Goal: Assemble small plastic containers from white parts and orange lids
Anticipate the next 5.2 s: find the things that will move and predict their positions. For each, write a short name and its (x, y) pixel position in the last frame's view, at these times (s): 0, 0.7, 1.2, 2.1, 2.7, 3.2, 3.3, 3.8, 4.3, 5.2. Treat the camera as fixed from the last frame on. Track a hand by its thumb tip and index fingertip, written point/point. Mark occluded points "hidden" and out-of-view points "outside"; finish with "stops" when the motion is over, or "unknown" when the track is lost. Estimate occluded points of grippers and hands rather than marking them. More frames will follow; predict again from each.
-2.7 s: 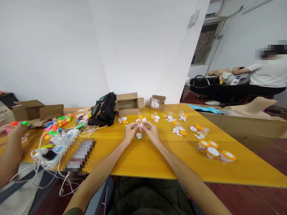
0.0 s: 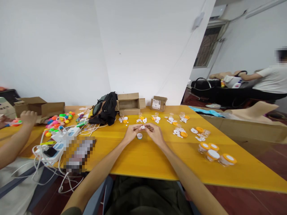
left hand: (144, 128)/(145, 126) (143, 129)/(144, 127) (141, 128)/(143, 126) (143, 128)/(143, 128) (143, 129)/(143, 131) stops

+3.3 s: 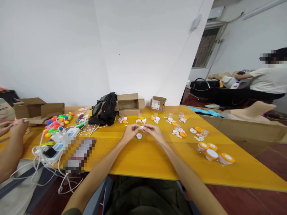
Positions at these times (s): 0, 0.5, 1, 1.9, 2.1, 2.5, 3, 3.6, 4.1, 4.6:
small white plastic insert: (142, 128) (142, 128) (142, 128) (142, 128) (140, 125) (136, 125) (135, 124) (138, 126) (140, 126) (143, 129)
left hand: (142, 129)/(141, 130) (141, 129)/(142, 130) (143, 129)/(141, 131) (144, 128)/(141, 131) (141, 126)/(139, 129) (138, 126)/(135, 127) (137, 127)/(136, 125) (141, 127)/(140, 126) (143, 128)/(142, 128) (147, 134)/(146, 128)
right hand: (142, 128)/(140, 127) (141, 129)/(140, 128) (140, 129)/(140, 129) (141, 128)/(138, 128) (144, 127)/(141, 124) (149, 129)/(147, 131) (152, 134)/(153, 134) (144, 129)/(147, 129) (142, 129)/(143, 128) (141, 127)/(145, 130)

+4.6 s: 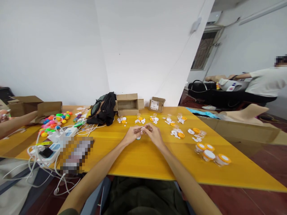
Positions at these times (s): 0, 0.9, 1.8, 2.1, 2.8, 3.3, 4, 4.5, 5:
left hand: (146, 134)/(145, 129) (145, 133)/(146, 129) (144, 132)/(145, 129) (146, 133)/(146, 131) (145, 132)/(145, 133) (144, 131)/(145, 131) (144, 131)/(144, 131) stops

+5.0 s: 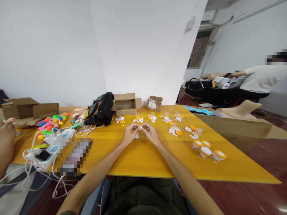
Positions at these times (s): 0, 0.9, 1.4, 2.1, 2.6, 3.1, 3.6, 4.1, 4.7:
round white plastic base: (137, 136) (136, 135) (137, 136) (137, 136) (137, 136) (137, 133) (137, 130) stops
small white plastic insert: (140, 128) (143, 126) (138, 134) (138, 134) (138, 134) (138, 131) (138, 129) hidden hidden
left hand: (140, 129)/(140, 129) (139, 140)/(138, 130) (140, 140)/(138, 135) (140, 140)/(138, 137) (139, 140)/(138, 137) (140, 138)/(138, 133) (140, 133)/(137, 128) stops
right hand: (139, 128)/(140, 130) (142, 126)/(143, 127) (137, 134)/(135, 135) (137, 133)/(134, 135) (137, 133)/(134, 135) (138, 129)/(136, 130) (137, 130)/(138, 129) stops

